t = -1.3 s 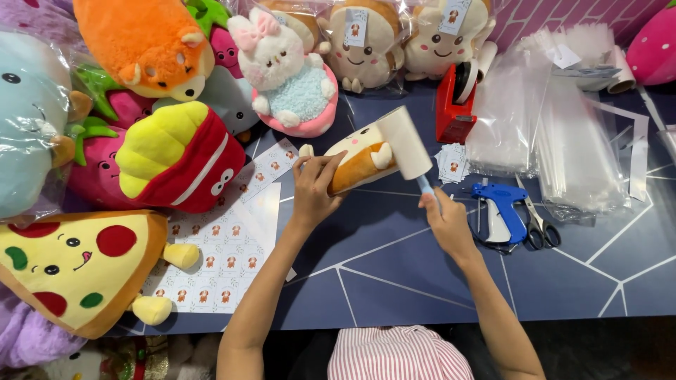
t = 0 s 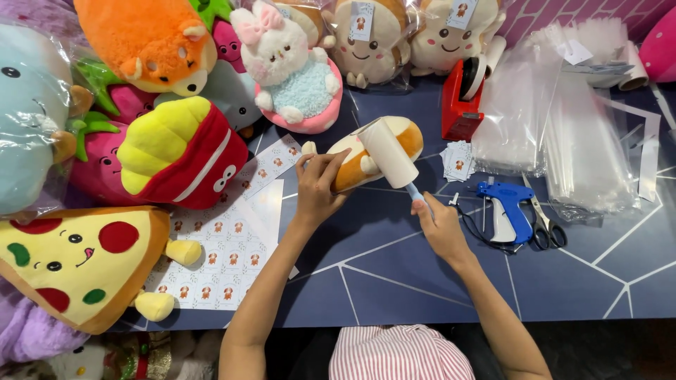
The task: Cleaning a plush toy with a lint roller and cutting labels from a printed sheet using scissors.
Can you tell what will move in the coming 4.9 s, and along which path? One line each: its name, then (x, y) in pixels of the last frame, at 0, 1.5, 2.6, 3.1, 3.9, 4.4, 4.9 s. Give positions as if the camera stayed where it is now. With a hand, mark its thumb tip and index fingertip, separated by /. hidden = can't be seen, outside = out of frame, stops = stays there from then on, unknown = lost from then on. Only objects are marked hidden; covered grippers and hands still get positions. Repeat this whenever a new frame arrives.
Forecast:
lint roller with blue handle: (390, 156) (409, 145) (392, 158) (416, 141) (427, 135) (424, 142) (431, 136)
left hand: (356, 183)/(349, 152) (353, 179)/(342, 150) (350, 175)/(336, 151) (351, 174)/(334, 149) (346, 177)/(328, 146) (344, 176)/(327, 146) (351, 179)/(328, 139)
right hand: (418, 200)/(414, 217) (431, 191)/(429, 208) (418, 203)/(423, 208) (430, 191)/(431, 207) (437, 184)/(422, 205) stops

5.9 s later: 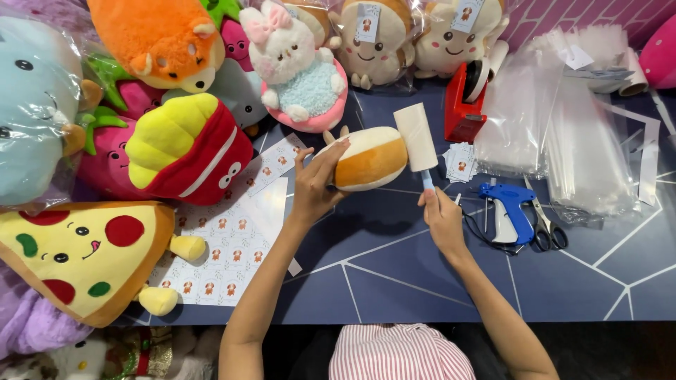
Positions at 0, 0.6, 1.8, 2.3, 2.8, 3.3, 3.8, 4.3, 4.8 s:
toast-shaped plush toy: (365, 158) (367, 172) (359, 161) (364, 160) (364, 160) (363, 160) (362, 161) (365, 159) (369, 157)
lint roller with blue handle: (416, 140) (415, 142) (392, 156) (394, 156) (405, 149) (399, 155) (396, 163) (391, 171) (386, 177)
left hand: (359, 181)/(349, 146) (359, 191)/(361, 168) (366, 203)/(310, 148) (353, 201)/(308, 141) (352, 199)/(314, 147) stops
right hand: (431, 189)/(421, 208) (434, 185)/(434, 203) (414, 198)/(421, 196) (414, 198)/(420, 199) (418, 195)/(424, 193) (412, 200)/(421, 200) (413, 207)/(422, 205) (410, 212)/(421, 209) (411, 213)/(421, 209)

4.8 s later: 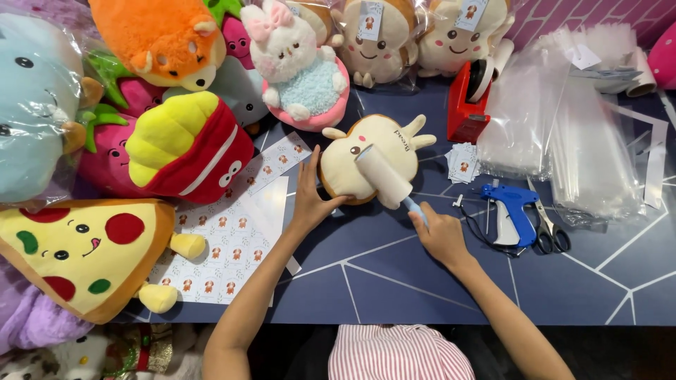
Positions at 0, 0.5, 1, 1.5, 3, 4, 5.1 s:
lint roller with blue handle: (386, 179) (376, 185) (384, 178) (399, 163) (399, 159) (370, 184) (421, 145)
left hand: (353, 198)/(316, 146) (351, 198)/(322, 148) (354, 196)/(327, 153) (358, 198)/(335, 160) (358, 194)/(330, 155) (357, 198)/(314, 146) (356, 195)/(313, 147)
right hand: (410, 215)/(420, 212) (406, 218)/(417, 214) (409, 212)/(421, 213) (417, 203)/(429, 206) (418, 202)/(426, 207) (397, 217)/(409, 214) (429, 192)/(434, 198)

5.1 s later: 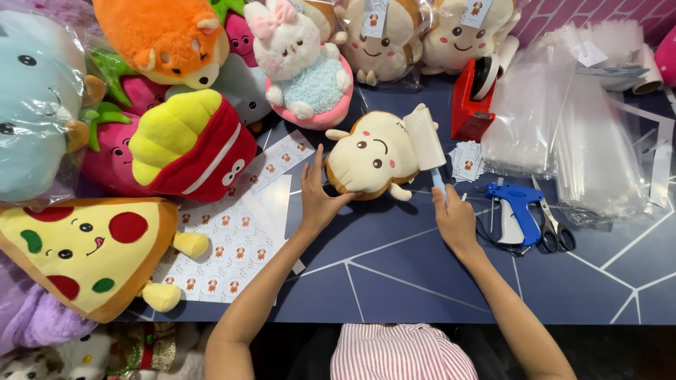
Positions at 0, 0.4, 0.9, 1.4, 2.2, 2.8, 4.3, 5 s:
lint roller with blue handle: (426, 142) (397, 161) (384, 174) (375, 183) (423, 146) (419, 148) (418, 150) (392, 168)
right hand: (434, 189)/(438, 196) (415, 203)/(427, 200) (409, 212)/(422, 208) (404, 217)/(417, 214) (432, 194)/(442, 195) (430, 195)/(439, 199) (427, 197)/(437, 198) (416, 210)/(426, 207)

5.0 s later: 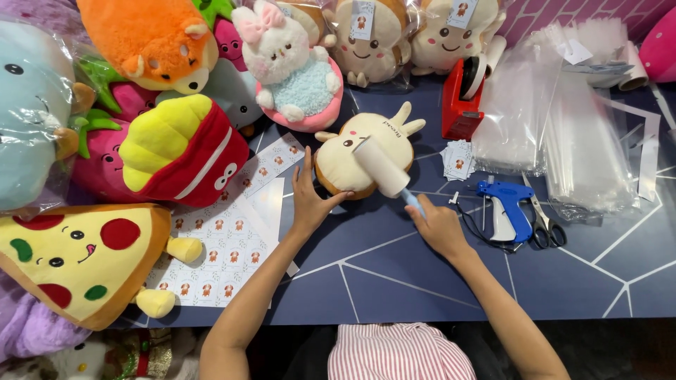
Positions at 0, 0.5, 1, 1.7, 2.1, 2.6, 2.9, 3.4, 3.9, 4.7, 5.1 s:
lint roller with blue handle: (383, 169) (410, 149) (422, 145) (405, 154) (414, 145) (404, 152) (379, 170) (382, 169) (394, 158) (400, 153) (377, 176)
right hand: (408, 210)/(418, 206) (422, 196)/(432, 198) (428, 191)/(438, 193) (417, 199)/(428, 198) (423, 192)/(429, 201) (423, 192)/(424, 213) (409, 204)/(409, 226) (411, 204)/(412, 223) (414, 198)/(412, 214) (417, 195)/(430, 200) (410, 207)/(419, 207)

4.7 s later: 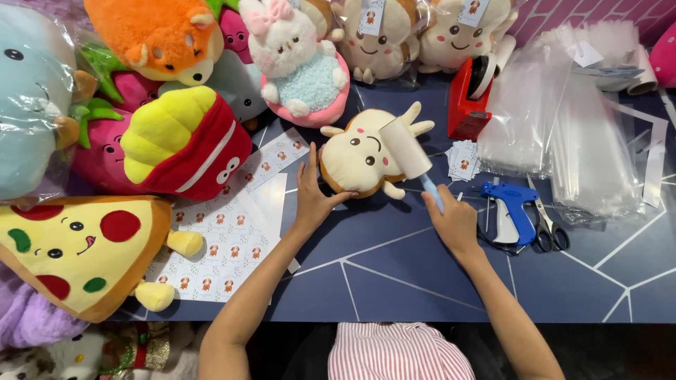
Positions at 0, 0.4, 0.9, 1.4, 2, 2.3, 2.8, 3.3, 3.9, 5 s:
lint roller with blue handle: (407, 152) (383, 174) (390, 168) (398, 160) (398, 160) (415, 149) (401, 157) (388, 173) (393, 167) (416, 147)
right hand: (423, 195)/(435, 201) (416, 206)/(424, 207) (415, 206)/(426, 202) (423, 198)/(426, 200) (419, 199)/(432, 196) (427, 192)/(436, 195) (421, 196)/(429, 201) (413, 203)/(424, 201) (419, 199)/(427, 197) (428, 192)/(436, 199)

